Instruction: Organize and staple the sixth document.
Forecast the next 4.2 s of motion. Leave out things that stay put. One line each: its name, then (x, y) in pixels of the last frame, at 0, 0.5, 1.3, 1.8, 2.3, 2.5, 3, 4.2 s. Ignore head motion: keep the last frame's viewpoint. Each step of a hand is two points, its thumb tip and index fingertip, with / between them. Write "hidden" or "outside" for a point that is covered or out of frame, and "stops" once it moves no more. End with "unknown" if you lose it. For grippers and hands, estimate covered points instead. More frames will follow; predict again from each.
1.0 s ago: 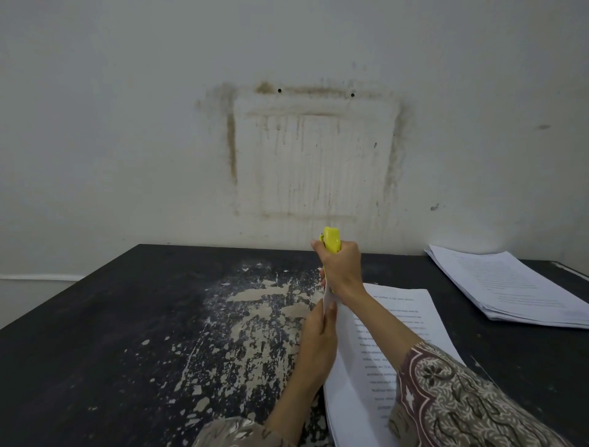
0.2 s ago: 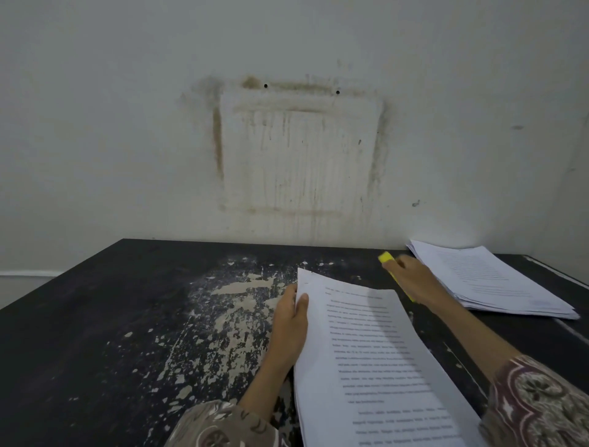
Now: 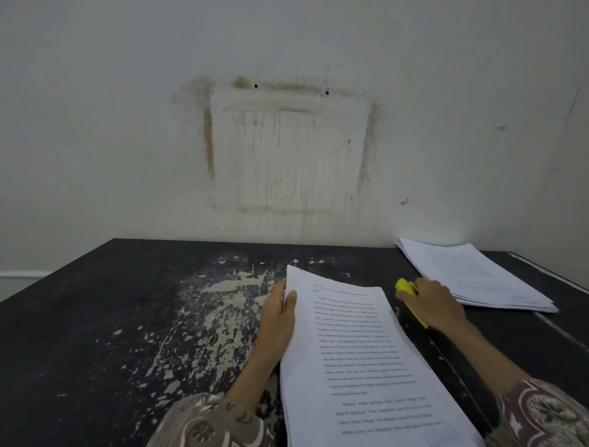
yellow stapler: (410, 300) (417, 306) (440, 324) stops
printed paper document: (359, 358) (361, 357) (365, 380) (369, 381) (366, 352) (358, 331) (364, 258) (469, 270)
left hand: (294, 289)/(302, 280) (303, 292)/(311, 280) (330, 308)/(331, 281) (333, 316)/(333, 306) (318, 297)/(326, 306) (307, 278)/(315, 282) (314, 227)/(310, 222) (438, 283)/(433, 281)
right hand: (396, 288)/(412, 298) (406, 293)/(425, 296) (357, 302)/(354, 306) (360, 307)/(355, 311) (387, 276)/(386, 266) (396, 283)/(390, 282) (445, 285)/(431, 280) (538, 293)/(534, 293)

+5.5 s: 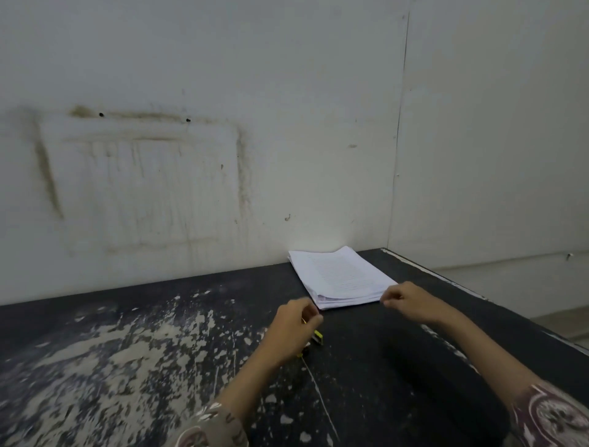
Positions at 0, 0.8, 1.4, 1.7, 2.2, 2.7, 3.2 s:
left hand: (321, 310)/(319, 315) (330, 415)/(318, 369) (343, 438)/(330, 388) outside/(405, 425) outside/(460, 446) outside outside
right hand: (385, 302)/(379, 306) (376, 371)/(345, 339) outside/(398, 396) outside/(444, 439) outside outside outside

